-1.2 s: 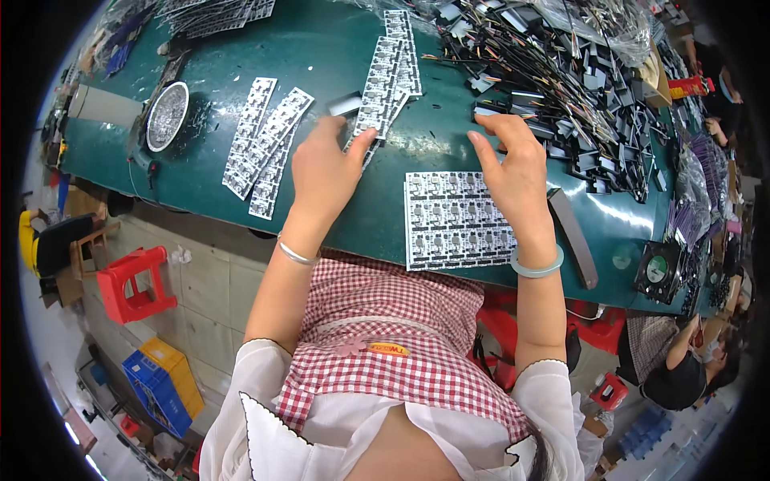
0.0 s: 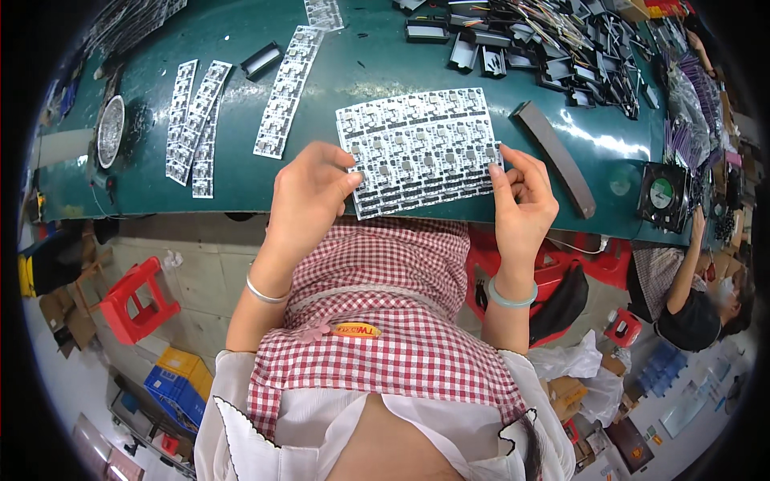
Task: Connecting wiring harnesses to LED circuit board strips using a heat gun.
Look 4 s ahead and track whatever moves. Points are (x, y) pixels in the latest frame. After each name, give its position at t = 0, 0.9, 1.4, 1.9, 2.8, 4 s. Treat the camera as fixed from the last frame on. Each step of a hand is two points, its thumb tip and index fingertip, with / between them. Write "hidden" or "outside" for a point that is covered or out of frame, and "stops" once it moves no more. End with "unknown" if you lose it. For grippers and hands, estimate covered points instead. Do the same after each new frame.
white LED circuit board strip: (288, 91) (288, 87) (299, 94) (356, 107) (417, 128) (411, 146)
left hand: (356, 175)/(347, 166) (293, 136)/(260, 120) (289, 151)/(262, 133) (310, 146)/(312, 127) (363, 138)/(355, 129) (219, 127)/(203, 117)
right hand: (493, 169)/(503, 151) (514, 141)/(522, 119) (323, 56)/(333, 43) (419, 66)/(419, 73) (476, 126)/(491, 107) (450, 60)/(456, 39)

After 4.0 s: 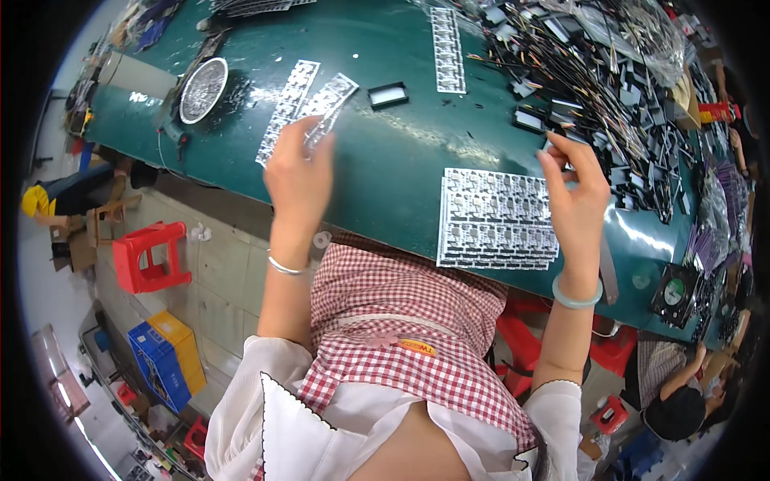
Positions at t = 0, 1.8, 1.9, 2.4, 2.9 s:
white LED circuit board strip: (315, 118) (492, 222) stops
left hand: (331, 139)/(318, 123) (445, 214)/(432, 203) (445, 213)/(433, 202) (412, 192)/(401, 190) (307, 170)/(301, 167)
right hand: (546, 156)/(554, 139) (547, 223)/(557, 217) (546, 224)/(556, 219) (567, 218)/(571, 212) (445, 77)/(466, 68)

